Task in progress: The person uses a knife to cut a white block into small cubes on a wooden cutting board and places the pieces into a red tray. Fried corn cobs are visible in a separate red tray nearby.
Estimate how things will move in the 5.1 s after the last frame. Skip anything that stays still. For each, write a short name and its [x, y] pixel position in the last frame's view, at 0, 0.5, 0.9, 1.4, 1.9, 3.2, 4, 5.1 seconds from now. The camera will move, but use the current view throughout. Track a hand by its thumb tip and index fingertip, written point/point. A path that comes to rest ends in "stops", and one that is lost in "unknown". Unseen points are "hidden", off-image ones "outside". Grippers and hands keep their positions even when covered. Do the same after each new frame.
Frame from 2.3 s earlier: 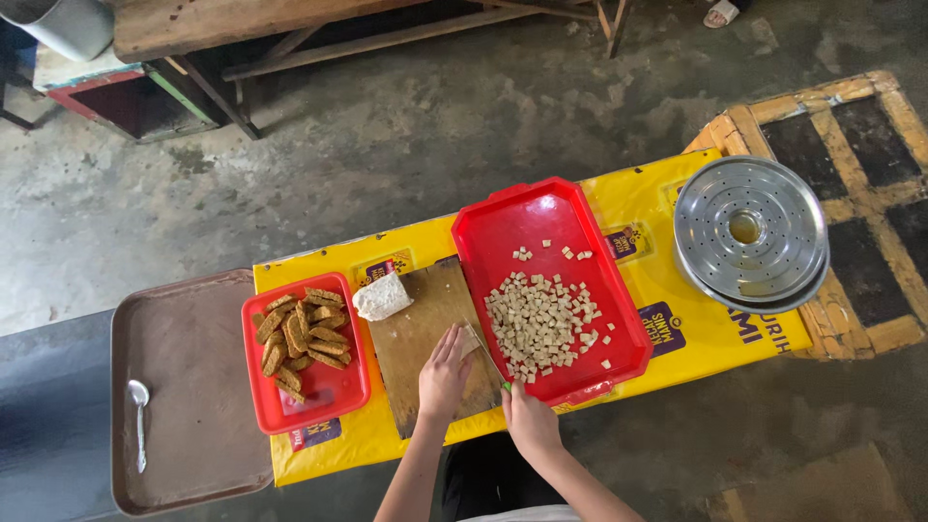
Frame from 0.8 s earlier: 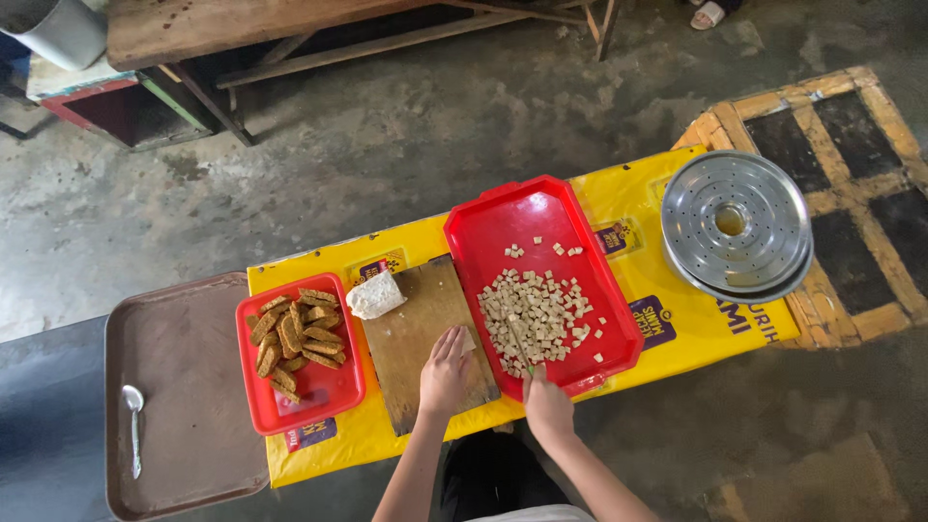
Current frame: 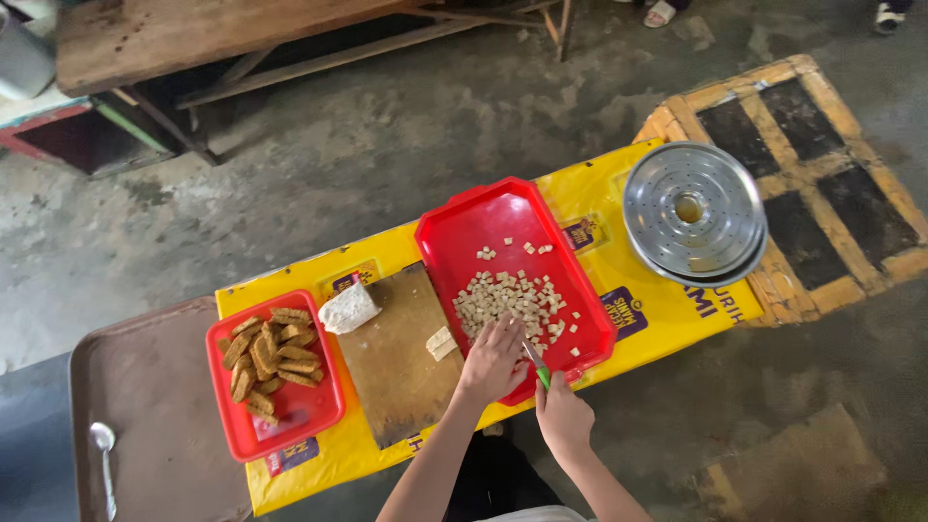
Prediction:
green-handled knife: [534, 358] [544, 365] [506, 361] [462, 361] [460, 361] [530, 351] [548, 362] [464, 368]
left hand: [523, 365]/[520, 326] [523, 355]/[524, 302] [451, 360]/[435, 327] [439, 359]/[429, 333] [438, 358]/[430, 335] [448, 361]/[429, 333] [531, 361]/[531, 319] [441, 359]/[429, 337]
right hand: [539, 382]/[555, 386] [556, 401]/[569, 401] [518, 394]/[525, 390] [477, 390]/[489, 387] [474, 389]/[486, 390] [532, 373]/[544, 382] [562, 391]/[575, 389] [476, 392]/[488, 395]

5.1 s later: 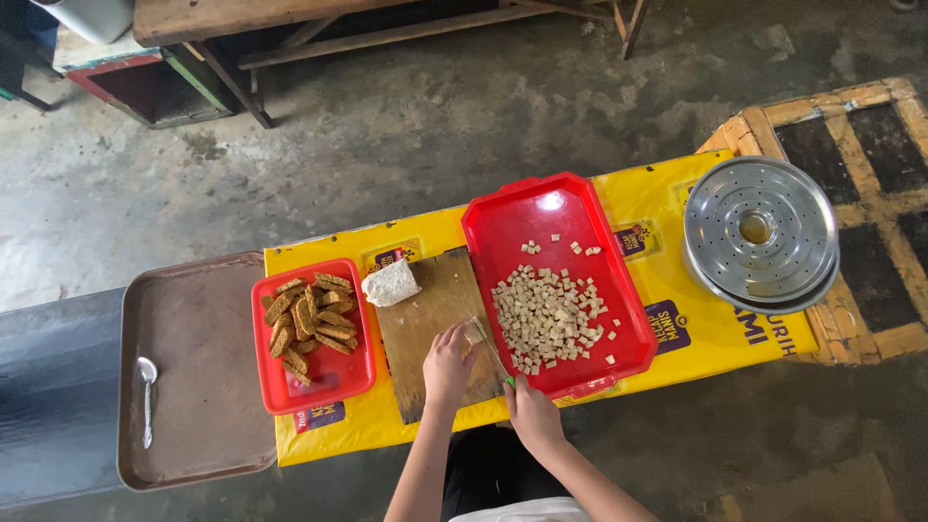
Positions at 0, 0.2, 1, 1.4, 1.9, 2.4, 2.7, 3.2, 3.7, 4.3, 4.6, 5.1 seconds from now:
green-handled knife: [496, 360] [497, 360] [496, 359] [557, 346] [587, 364] [555, 376] [492, 359] stops
left hand: [475, 347]/[466, 324] [475, 346]/[468, 325] [475, 346]/[469, 323] [479, 348]/[469, 324] [572, 371]/[580, 328] [507, 354]/[491, 317] [474, 354]/[456, 325] [470, 348]/[461, 327] [471, 345]/[459, 330] [469, 343]/[464, 327] stops
right hand: [506, 386]/[517, 391] [507, 384]/[519, 390] [505, 391]/[518, 397] [562, 373]/[569, 384] [592, 392]/[609, 393] [558, 412]/[569, 401] [506, 390]/[515, 385] stops

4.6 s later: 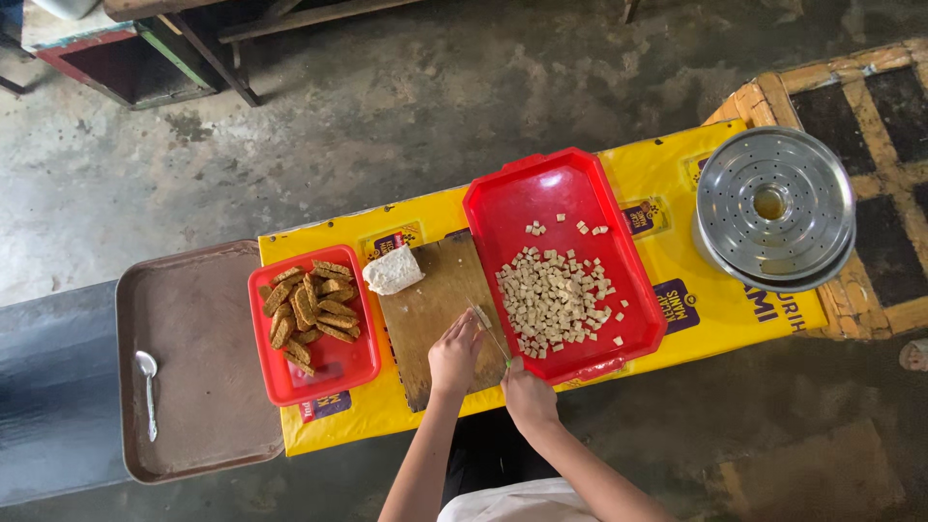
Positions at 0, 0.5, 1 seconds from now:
green-handled knife: [497, 342] [496, 344] [545, 338]
right hand: [504, 374]/[518, 374] [509, 376]/[521, 377] [541, 358]/[546, 366]

